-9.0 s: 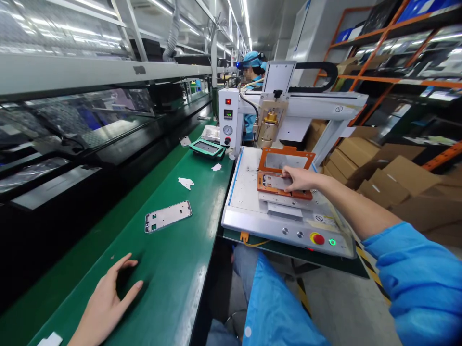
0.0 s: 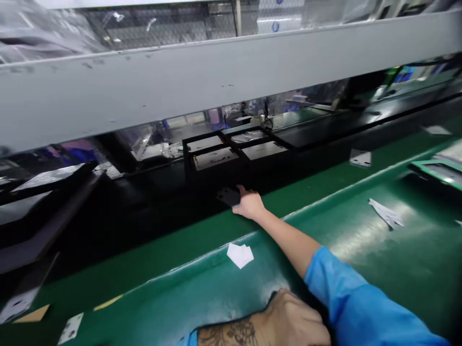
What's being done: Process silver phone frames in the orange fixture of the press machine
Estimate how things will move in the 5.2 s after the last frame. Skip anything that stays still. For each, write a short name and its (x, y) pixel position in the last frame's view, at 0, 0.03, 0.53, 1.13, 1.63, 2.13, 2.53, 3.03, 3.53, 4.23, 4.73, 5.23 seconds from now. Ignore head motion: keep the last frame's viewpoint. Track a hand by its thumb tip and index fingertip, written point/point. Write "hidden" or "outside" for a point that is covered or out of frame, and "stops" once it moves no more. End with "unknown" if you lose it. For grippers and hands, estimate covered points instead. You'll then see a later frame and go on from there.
silver phone frame: (230, 197) (234, 201) (340, 301) (329, 287) (332, 291) (341, 293) (356, 300) outside hidden hidden hidden hidden
left hand: outside outside (319, 311)/(314, 269) (314, 286)/(311, 247) (315, 285)/(312, 246) (320, 290)/(318, 249) (329, 301)/(327, 252) (313, 266)/(294, 231) (323, 279)/(298, 236) (313, 267)/(291, 234) (322, 279)/(301, 244) (321, 272)/(314, 249)
right hand: (240, 208)/(242, 187) (243, 211)/(244, 188) outside/(454, 345) unknown

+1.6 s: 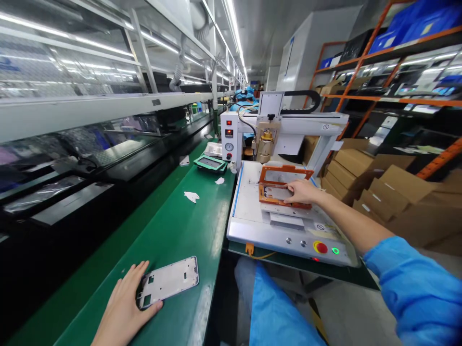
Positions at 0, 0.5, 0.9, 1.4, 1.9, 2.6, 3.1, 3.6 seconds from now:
silver phone frame: (282, 193) (280, 189) (179, 228) stops
silver phone frame: (169, 281) (170, 277) (171, 275) (227, 245) (280, 190) (284, 193) stops
left hand: (156, 292)/(146, 262) (158, 293)/(149, 261) (159, 296)/(147, 260) (135, 286)/(118, 269) (148, 286)/(128, 268) (142, 284)/(126, 270) (148, 286)/(135, 271) (146, 282)/(141, 266)
right hand: (286, 201)/(296, 193) (281, 196)/(288, 190) (184, 238)/(186, 225) (238, 253)/(233, 236) (285, 201)/(290, 191) (314, 215)/(313, 210) (340, 250)/(346, 242) (299, 236)/(307, 228)

